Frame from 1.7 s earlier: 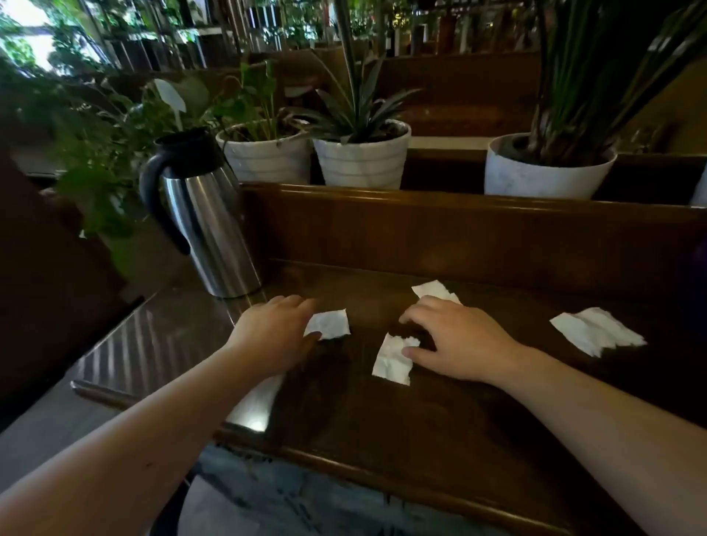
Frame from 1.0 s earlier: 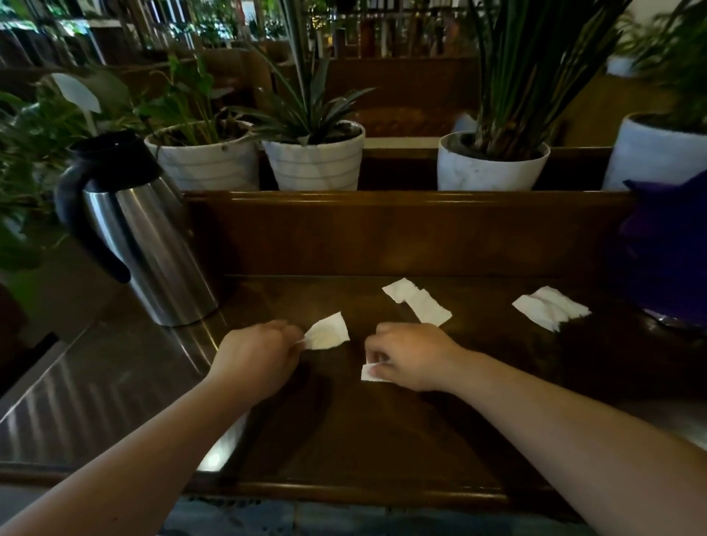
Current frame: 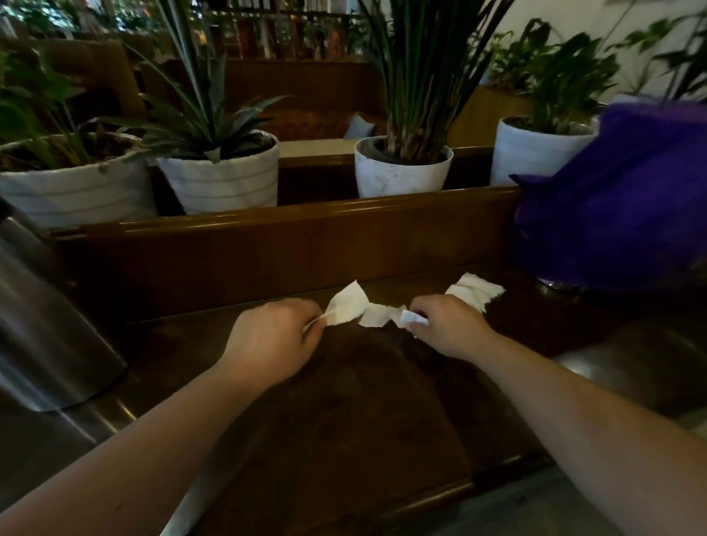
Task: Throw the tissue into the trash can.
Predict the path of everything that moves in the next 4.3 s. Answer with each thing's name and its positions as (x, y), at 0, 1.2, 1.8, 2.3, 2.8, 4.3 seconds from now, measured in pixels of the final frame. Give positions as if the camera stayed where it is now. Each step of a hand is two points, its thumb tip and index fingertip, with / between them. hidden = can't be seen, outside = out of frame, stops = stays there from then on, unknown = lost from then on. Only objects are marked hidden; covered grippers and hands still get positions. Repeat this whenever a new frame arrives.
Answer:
white tissue: (347, 304) (508, 286) (549, 322) (694, 501) outside outside
white tissue: (413, 318) (564, 291) (607, 338) outside outside outside
white tissue: (382, 316) (542, 302) (578, 327) outside outside hidden
white tissue: (475, 292) (500, 298) (538, 327) (671, 501) outside outside
left hand: (324, 322)/(327, 322) (514, 305)/(494, 287) (542, 328)/(525, 327) (672, 512)/(636, 504) outside outside
right hand: (406, 322)/(411, 322) (551, 295)/(557, 295) (587, 343)/(604, 347) outside outside outside

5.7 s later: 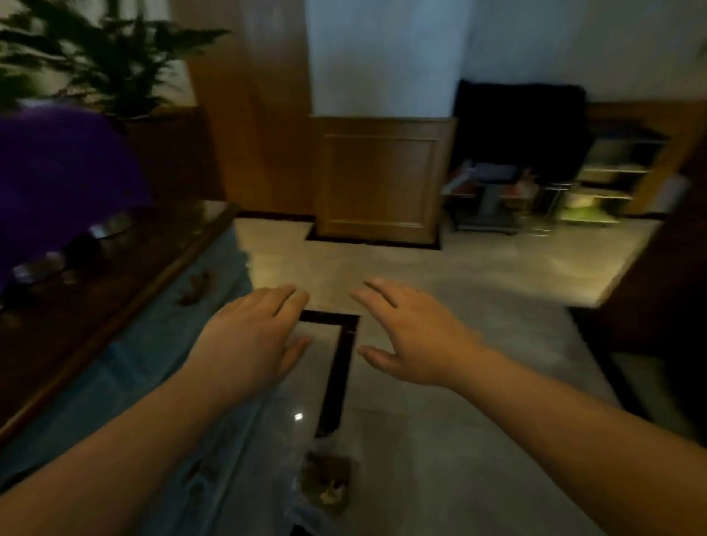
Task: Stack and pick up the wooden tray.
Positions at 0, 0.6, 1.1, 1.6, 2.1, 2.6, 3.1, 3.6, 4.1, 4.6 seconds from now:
left hand: (307, 342)/(301, 296) outside unknown
right hand: (359, 348)/(353, 287) outside unknown

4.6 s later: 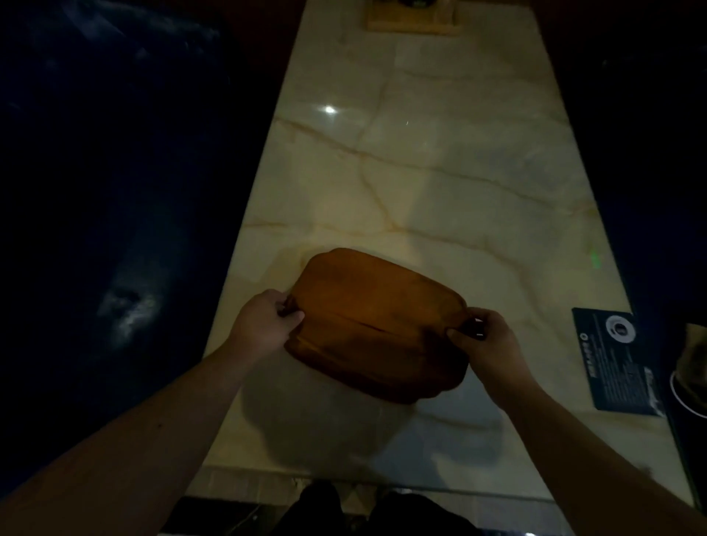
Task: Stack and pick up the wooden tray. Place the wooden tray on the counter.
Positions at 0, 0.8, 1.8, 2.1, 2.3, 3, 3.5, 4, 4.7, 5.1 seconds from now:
light brown wooden tray: (378, 323) (361, 329) (364, 333) (364, 332) (366, 332) (476, 281) outside hidden hidden hidden
dark striped wooden tray: hidden hidden hidden hidden hidden (458, 365) outside hidden hidden hidden
left hand: (305, 310)/(291, 304) (293, 328)/(283, 314) (295, 330)/(284, 312) (297, 314)/(289, 307) (319, 294)/(308, 289) (355, 226)/(363, 196) (671, 256)/outside unknown
right hand: (449, 328)/(462, 312) (431, 349)/(443, 320) (433, 354)/(444, 328) (435, 346)/(450, 333) (434, 345)/(439, 353) (592, 290)/(587, 252) outside unknown

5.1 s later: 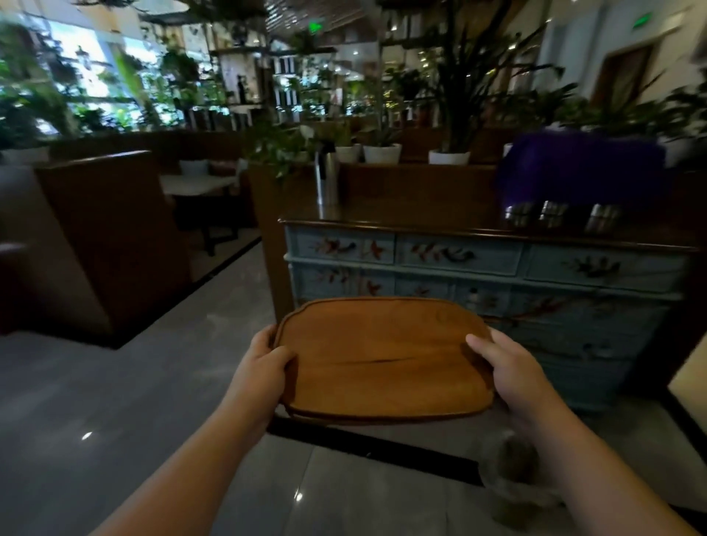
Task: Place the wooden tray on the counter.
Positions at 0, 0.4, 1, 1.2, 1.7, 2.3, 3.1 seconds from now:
light brown wooden tray: (384, 357) (403, 275) (448, 229) (453, 220) (446, 205) (439, 203) (433, 207)
dark striped wooden tray: (384, 420) (395, 315) (442, 253) (448, 242) (442, 222) (436, 217) hidden
left hand: (290, 346)/(286, 326) (337, 252)/(337, 244) (403, 215)/(397, 211) (412, 209)/(409, 207) (413, 195)/(413, 194) (412, 192)/(408, 197) (408, 202)/(405, 203)
right hand: (464, 330)/(455, 326) (465, 266)/(460, 261) (493, 223)/(489, 218) (494, 212)/(491, 210) (478, 198)/(478, 201) (468, 196)/(473, 198) (462, 201)/(464, 205)

